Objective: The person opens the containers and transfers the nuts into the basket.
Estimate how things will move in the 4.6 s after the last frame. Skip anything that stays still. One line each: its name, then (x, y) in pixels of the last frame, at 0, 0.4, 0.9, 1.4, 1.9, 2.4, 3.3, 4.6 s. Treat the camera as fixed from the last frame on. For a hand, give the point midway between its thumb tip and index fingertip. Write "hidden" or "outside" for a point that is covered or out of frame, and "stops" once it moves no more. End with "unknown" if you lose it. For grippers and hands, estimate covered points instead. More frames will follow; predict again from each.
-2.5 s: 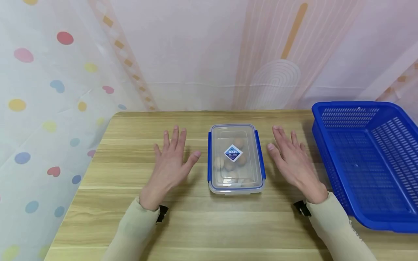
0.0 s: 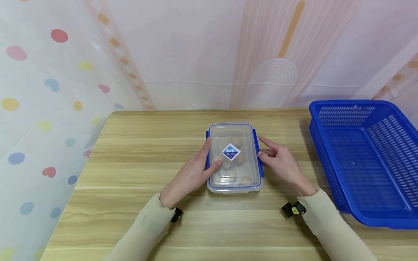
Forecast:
left hand: (206, 149) (206, 148) (205, 149) (206, 148) (205, 147) (196, 146) (198, 149) (195, 154)

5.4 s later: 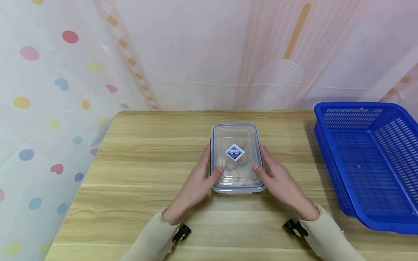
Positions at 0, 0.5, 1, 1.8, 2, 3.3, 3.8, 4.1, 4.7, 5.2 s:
clear plastic lid with blue rim and diamond label: (237, 156) (237, 156) (238, 154) (236, 152) (232, 151) (198, 150) (178, 155) (168, 161) (161, 168) (162, 170)
left hand: (205, 154) (208, 158) (209, 157) (200, 151) (197, 152) (162, 153) (143, 160) (134, 164) (128, 168) (132, 171)
right hand: (247, 153) (246, 155) (248, 155) (251, 151) (249, 150) (216, 150) (196, 155) (186, 161) (176, 169) (176, 170)

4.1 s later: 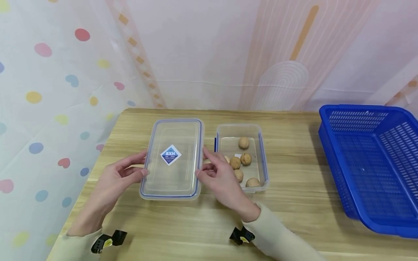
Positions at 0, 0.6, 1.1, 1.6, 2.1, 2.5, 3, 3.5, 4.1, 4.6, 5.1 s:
clear plastic lid with blue rim and diamond label: (173, 158) (166, 165) stops
left hand: (140, 161) (133, 165) (136, 167) (138, 169) (136, 168) (132, 162) (135, 156) (153, 157) (185, 156) (207, 159) (214, 159)
right hand: (190, 159) (180, 166) (180, 168) (180, 168) (179, 170) (177, 171) (183, 175) (201, 171) (227, 160) (241, 152) (240, 150)

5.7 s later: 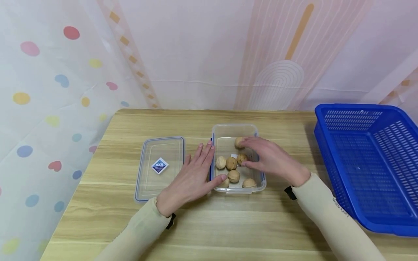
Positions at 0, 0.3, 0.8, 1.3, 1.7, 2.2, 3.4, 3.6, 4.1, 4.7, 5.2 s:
walnut: (242, 159) (242, 159) (241, 160) (242, 159) (241, 156) (244, 156) (310, 171) (334, 167) (372, 142) (367, 130) (352, 140)
right hand: (231, 154) (230, 157) (231, 160) (231, 158) (230, 156) (234, 155) (299, 171) (321, 166) (358, 136) (353, 126) (339, 137)

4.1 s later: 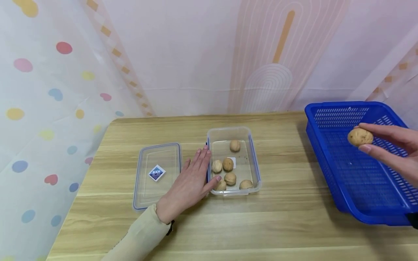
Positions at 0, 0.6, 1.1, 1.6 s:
walnut: (360, 138) (355, 126) (342, 136) (334, 143)
right hand: (347, 132) (342, 123) (330, 134) (323, 140)

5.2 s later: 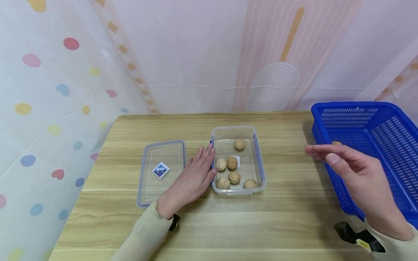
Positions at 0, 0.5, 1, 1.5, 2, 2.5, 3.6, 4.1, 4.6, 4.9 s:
walnut: (232, 163) (232, 163) (232, 163) (232, 163) (232, 163) (232, 163) (232, 161) (234, 158) (238, 158) (241, 159)
right hand: (308, 150) (268, 155) (238, 157) (224, 158) (219, 158) (221, 161) (221, 160) (223, 158) (228, 158) (232, 159)

